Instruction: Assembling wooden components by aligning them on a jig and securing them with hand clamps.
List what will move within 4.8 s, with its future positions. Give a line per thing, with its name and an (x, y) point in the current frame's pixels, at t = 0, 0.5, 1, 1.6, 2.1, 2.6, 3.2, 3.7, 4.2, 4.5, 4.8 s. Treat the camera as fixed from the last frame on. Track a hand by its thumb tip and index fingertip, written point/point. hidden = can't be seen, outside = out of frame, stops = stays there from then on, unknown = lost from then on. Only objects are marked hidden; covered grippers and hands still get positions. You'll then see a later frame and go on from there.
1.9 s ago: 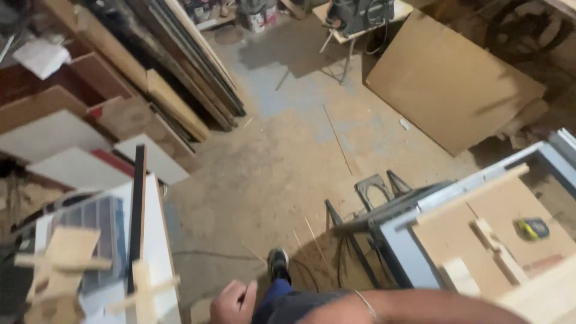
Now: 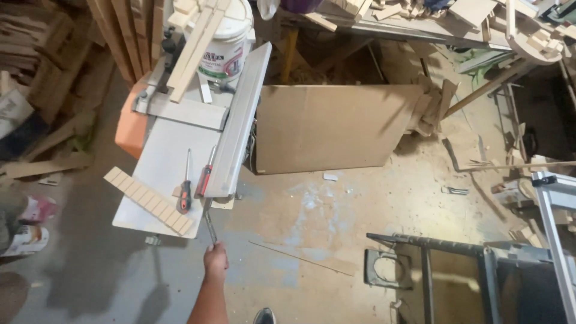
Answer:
black and orange bar clamp: (208, 216) (211, 213) (258, 257) (320, 317) outside outside outside outside outside outside outside
left hand: (217, 241)/(221, 248) (228, 265)/(235, 268) outside (242, 284)/(243, 295) (272, 314)/(264, 287) outside outside outside outside outside outside

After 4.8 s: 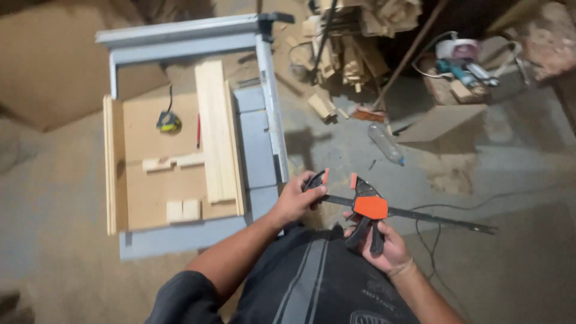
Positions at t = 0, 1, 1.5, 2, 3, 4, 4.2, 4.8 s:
black and orange bar clamp: (371, 207) (310, 204) (322, 198) (334, 194) (341, 183) (294, 214) stops
pair of small wooden blocks: (184, 211) (184, 211) (181, 196) (154, 136) (144, 141) stops
notched wooden strip: (174, 162) (174, 162) (174, 162) (174, 162) (171, 172) (212, 202) stops
left hand: (325, 186)/(319, 187) (222, 223)/(228, 223) (191, 196)/(168, 186) (168, 139)/(146, 132) (164, 178)/(148, 181) (211, 209)/(186, 200) (212, 208)/(187, 199) (203, 214)/(195, 220)
right hand: (379, 221)/(354, 207) (314, 209)/(303, 219) (323, 205)/(311, 204) (335, 200)/(323, 199) (341, 190)/(330, 188) (294, 224)/(285, 221) (293, 224)/(283, 220) (289, 225)/(280, 222)

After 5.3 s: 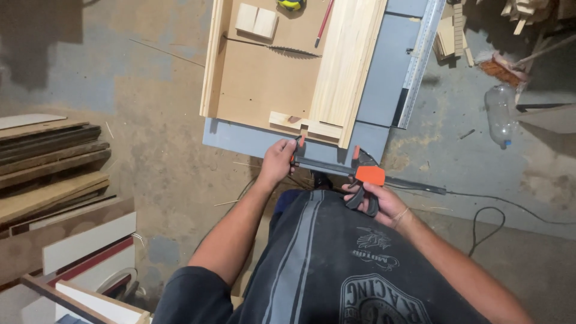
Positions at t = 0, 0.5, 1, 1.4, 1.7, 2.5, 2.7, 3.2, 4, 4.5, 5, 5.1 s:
black and orange bar clamp: (370, 176) (367, 169) (365, 179) (359, 175) (366, 176) (367, 172) (366, 170) (360, 167) stops
right hand: (365, 183)/(351, 180) (356, 172)/(355, 179) (359, 185)/(341, 181) (353, 184)/(337, 179) (362, 186)/(344, 182) (355, 178)/(355, 183) (354, 177)/(351, 178) (350, 173)/(345, 174) (361, 173)/(340, 170) (356, 173)/(337, 170) stops

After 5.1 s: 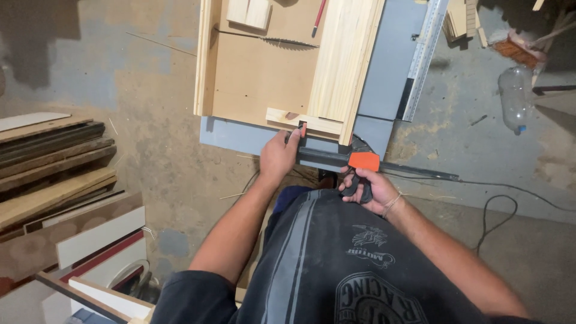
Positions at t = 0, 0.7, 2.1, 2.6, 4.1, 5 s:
left hand: (298, 131)/(293, 144) (289, 124)/(286, 108) (290, 121)/(290, 106) (290, 121)/(290, 107) (289, 122)/(289, 107) (285, 123)/(285, 108)
right hand: (358, 170)/(341, 170) (360, 169)/(349, 173) (362, 161)/(356, 178) (367, 159)/(350, 176) (378, 159)/(350, 175) (389, 177)/(369, 183)

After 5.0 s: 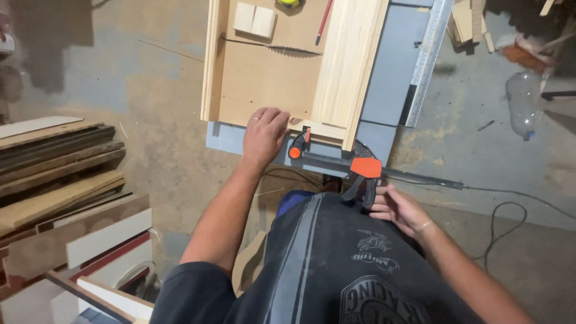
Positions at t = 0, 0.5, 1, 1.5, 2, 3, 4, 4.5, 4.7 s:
stack of long pine boards: (346, 51) (346, 51) (346, 51) (346, 51) (346, 51) (346, 51) (346, 51) (346, 51) (367, 19)
left hand: (289, 129)/(288, 115) (286, 126)/(288, 120) (285, 131)/(289, 121) (286, 131)/(289, 122) (284, 132)/(281, 117) (369, 90)/(332, 72) (382, 76)/(337, 75) (388, 72)/(340, 71) (390, 69)/(341, 67)
right hand: (391, 184)/(371, 189) (423, 194)/(412, 197) (441, 204)/(430, 205) (434, 209)/(426, 210) (433, 212)/(427, 213) (535, 202)/(527, 205) outside outside outside

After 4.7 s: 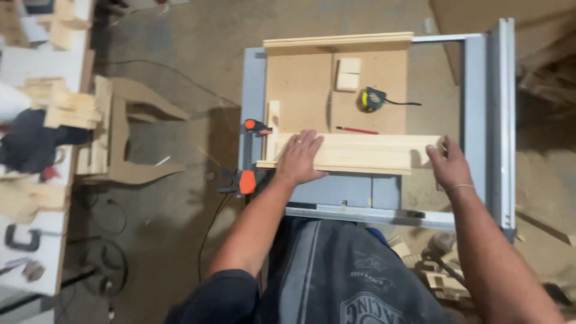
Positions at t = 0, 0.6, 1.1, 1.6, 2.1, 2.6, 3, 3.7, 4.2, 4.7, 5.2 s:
left hand: (325, 176)/(322, 139) (328, 175)/(324, 138) (329, 174)/(325, 139) (329, 174)/(324, 139) (328, 174)/(324, 140) (279, 105)/(277, 105) (273, 104)/(277, 106) (285, 106)/(277, 103) (283, 104)/(277, 101) stops
right hand: (429, 148)/(447, 139) (430, 137)/(428, 148) (442, 137)/(439, 148) (438, 138)/(437, 144) (436, 136)/(439, 138) (342, 177)/(339, 142) (344, 176)/(340, 142) (346, 176)/(341, 144) (346, 176)/(340, 143) (345, 176)/(340, 144) (344, 176)/(336, 142)

